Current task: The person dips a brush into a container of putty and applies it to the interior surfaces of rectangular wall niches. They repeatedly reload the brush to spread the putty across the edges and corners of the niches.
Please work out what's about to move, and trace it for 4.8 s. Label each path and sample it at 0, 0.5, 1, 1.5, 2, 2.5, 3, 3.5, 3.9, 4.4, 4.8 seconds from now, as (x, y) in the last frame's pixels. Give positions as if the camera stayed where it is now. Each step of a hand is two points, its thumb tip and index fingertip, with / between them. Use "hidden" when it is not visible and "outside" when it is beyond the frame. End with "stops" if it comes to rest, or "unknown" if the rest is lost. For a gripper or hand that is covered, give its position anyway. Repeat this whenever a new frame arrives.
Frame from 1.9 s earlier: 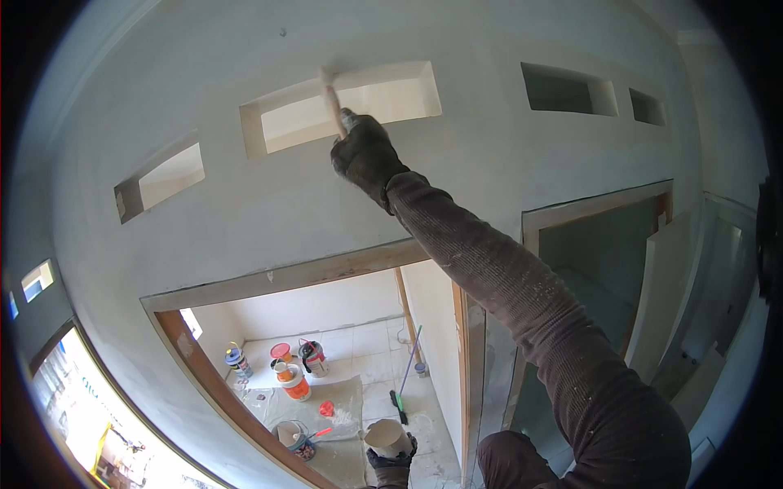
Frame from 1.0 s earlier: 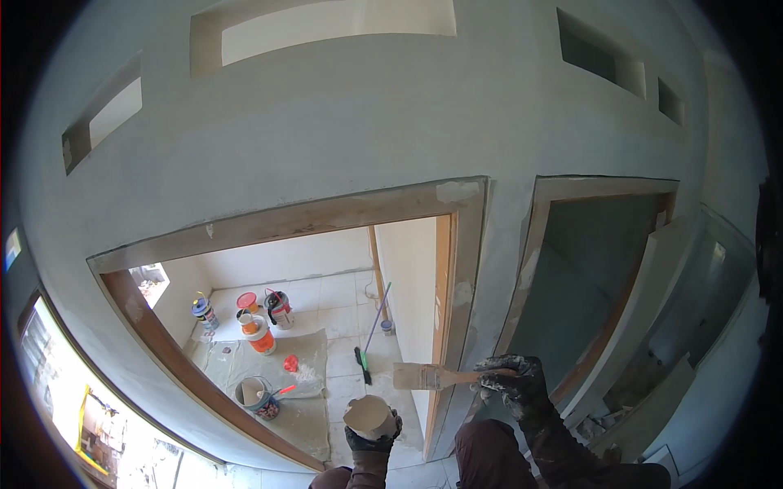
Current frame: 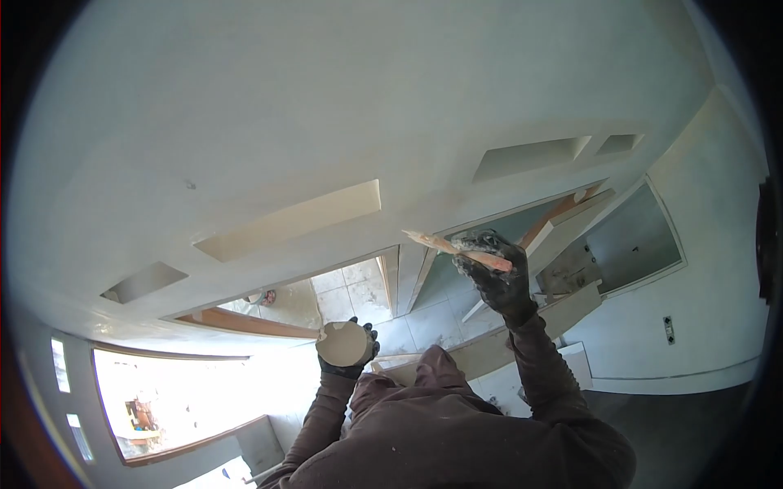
wooden-handled paint brush: (455, 251) (434, 185) (410, 254) (459, 203) (452, 208) (434, 203) (512, 181) (528, 165) (509, 219) (395, 319) (378, 330)
small round putty container: (343, 345) (363, 350) (368, 362) (357, 353) (354, 354) (351, 361) (352, 362) (352, 356) (350, 348) (369, 334) (369, 335)
left hand: (324, 329)/(353, 318) (343, 342)/(367, 321) (347, 359)/(366, 335) (341, 345)/(361, 325) (345, 346)/(365, 332) (376, 348)/(362, 335) (384, 346)/(366, 335) (341, 345)/(360, 330) (331, 341)/(355, 327) (397, 334)/(371, 316) (393, 334)/(373, 317)
right hand: (458, 263)/(460, 244) (449, 204)/(442, 189) (431, 273)/(417, 265) (476, 241)/(466, 225) (469, 222)/(455, 212) (455, 220)/(462, 202) (511, 194)/(519, 186) (534, 178)/(541, 170) (545, 224)/(544, 212) (402, 319)/(404, 306) (381, 335)/(383, 319)

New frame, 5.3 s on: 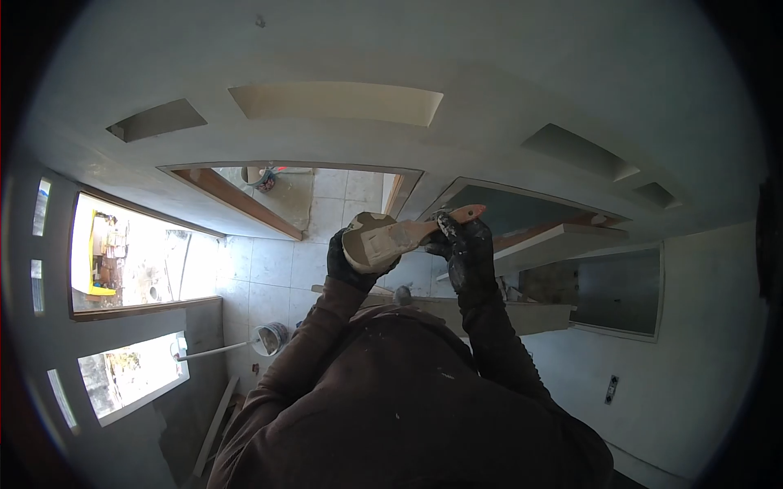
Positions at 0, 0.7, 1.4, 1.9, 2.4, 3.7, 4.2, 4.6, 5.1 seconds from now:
wooden-handled paint brush: (416, 232) (508, 187) (355, 94) (202, 111) (174, 111) (437, 125) (240, 116) (179, 123) (209, 147)
small round putty container: (369, 243) (343, 240) (281, 253) (242, 262) (241, 275) (277, 268) (269, 275) (250, 279) (253, 273)
left hand: (399, 251)/(389, 230) (343, 236)/(359, 228) (308, 256)/(300, 243) (265, 254)/(255, 244) (265, 265)/(255, 256) (299, 265)/(297, 254) (290, 268)/(284, 255) (268, 272)/(266, 261) (243, 268)/(256, 252)
right hand: (444, 219)/(438, 216) (534, 213)/(530, 199) (341, 126)/(348, 105) (198, 145)/(187, 119) (177, 134)/(168, 114) (432, 145)/(444, 136) (236, 145)/(225, 118) (192, 127)/(184, 111) (224, 172)/(208, 160)

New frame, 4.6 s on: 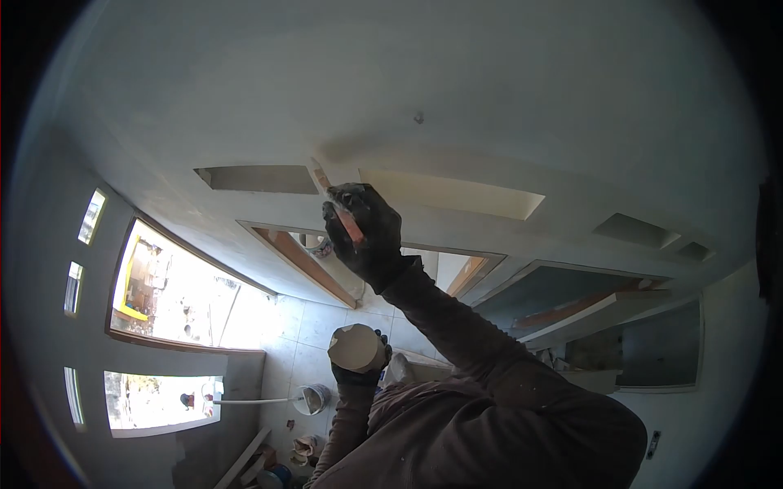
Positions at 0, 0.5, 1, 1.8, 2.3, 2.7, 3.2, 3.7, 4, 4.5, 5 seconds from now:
wooden-handled paint brush: (334, 198) (334, 221) (314, 187) (345, 218) (402, 232) (470, 276) (441, 311) (454, 317) (476, 314) (543, 280) (482, 255)
small round putty container: (355, 348) (358, 343) (345, 348) (361, 346) (362, 341) (386, 320) (414, 321) (426, 325) (427, 324) (415, 320) (383, 328)
left hand: (375, 344)/(371, 333) (348, 338)/(361, 323) (352, 343)/(351, 333) (338, 346)/(355, 331) (387, 337)/(377, 324) (411, 321)/(399, 308) (422, 322)/(413, 305) (445, 328)/(436, 313) (461, 327)/(446, 315) (417, 318)/(427, 308) (401, 327)/(398, 315)
right hand: (346, 205)/(344, 189) (347, 247)/(333, 234) (323, 206)/(312, 196) (362, 241)/(345, 234) (404, 247)/(405, 236) (483, 279)/(487, 272) (443, 313)/(448, 308) (459, 320)/(458, 314) (496, 307)/(490, 301) (548, 294)/(551, 285) (477, 265)/(484, 257)

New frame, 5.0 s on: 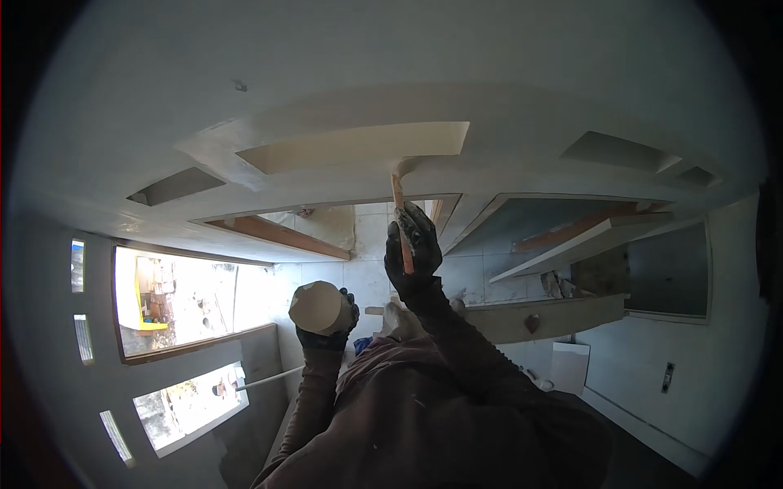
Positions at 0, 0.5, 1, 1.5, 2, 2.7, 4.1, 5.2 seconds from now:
wooden-handled paint brush: (400, 213) (281, 214) (391, 205) (351, 200) (505, 200) (506, 209) (553, 191) (527, 178)
small round putty container: (318, 308) (279, 324) (298, 314) (315, 301) (321, 301) (353, 301) (391, 283) (399, 296)
left hand: (335, 305)/(334, 291) (306, 320)/(294, 310) (325, 313)/(313, 300) (348, 303)/(338, 285) (316, 291)/(333, 282) (381, 295)/(373, 288) (372, 270)/(398, 263) (432, 297)/(420, 287)
right hand: (396, 226)/(401, 215) (285, 234)/(280, 221) (391, 224)/(397, 211) (347, 228)/(347, 216) (495, 219)/(506, 209) (504, 228)/(518, 215) (555, 228)/(557, 207) (540, 218)/(530, 196)

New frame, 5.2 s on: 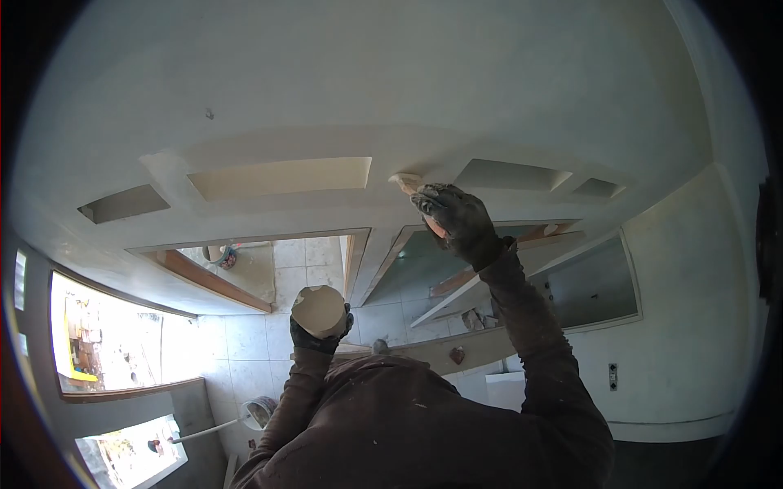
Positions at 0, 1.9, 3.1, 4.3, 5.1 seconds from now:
wooden-handled paint brush: (417, 196) (458, 304) (536, 313) (471, 306) (482, 321)
small round putty container: (319, 312) (391, 292) (445, 294) (431, 303) (416, 308)
left hand: (348, 310)/(338, 304) (421, 310)/(413, 283) (454, 294)/(455, 284) (448, 309)/(446, 295) (437, 322)/(434, 304)
right hand: (432, 226)/(420, 208) (495, 321)/(486, 309) (552, 324)/(551, 318) (500, 305)/(494, 300) (509, 327)/(504, 322)

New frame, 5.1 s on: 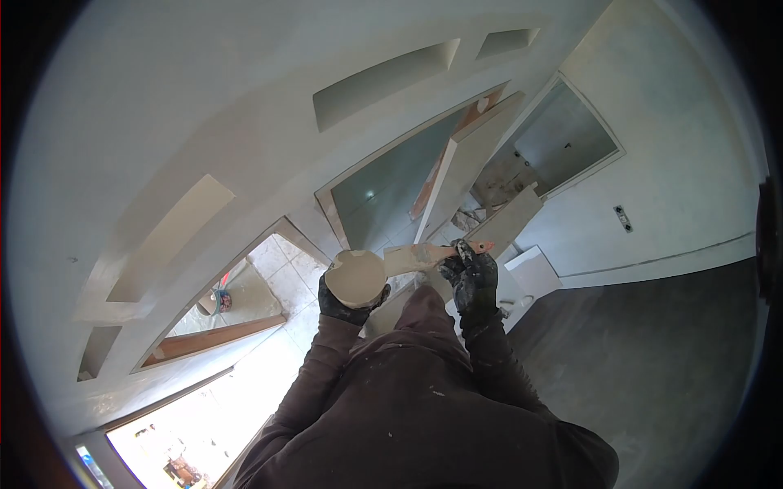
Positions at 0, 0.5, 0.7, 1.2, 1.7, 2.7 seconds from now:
wooden-handled paint brush: (433, 256) (461, 201) (466, 194) (419, 199) (375, 210) (387, 218)
small round putty container: (356, 278) (387, 246) (396, 251) (379, 252) (370, 247) hidden
left hand: (387, 280)/(374, 262) (382, 230)/(393, 222) (380, 237)/(393, 226) (367, 248)/(377, 237) (371, 245)/(369, 233) (350, 235)/(351, 232)
right hand: (466, 248)/(459, 243) (485, 188)/(477, 189) (486, 181)/(477, 182) (423, 187)/(417, 188) (389, 202)/(382, 203) (398, 197)/(391, 198)

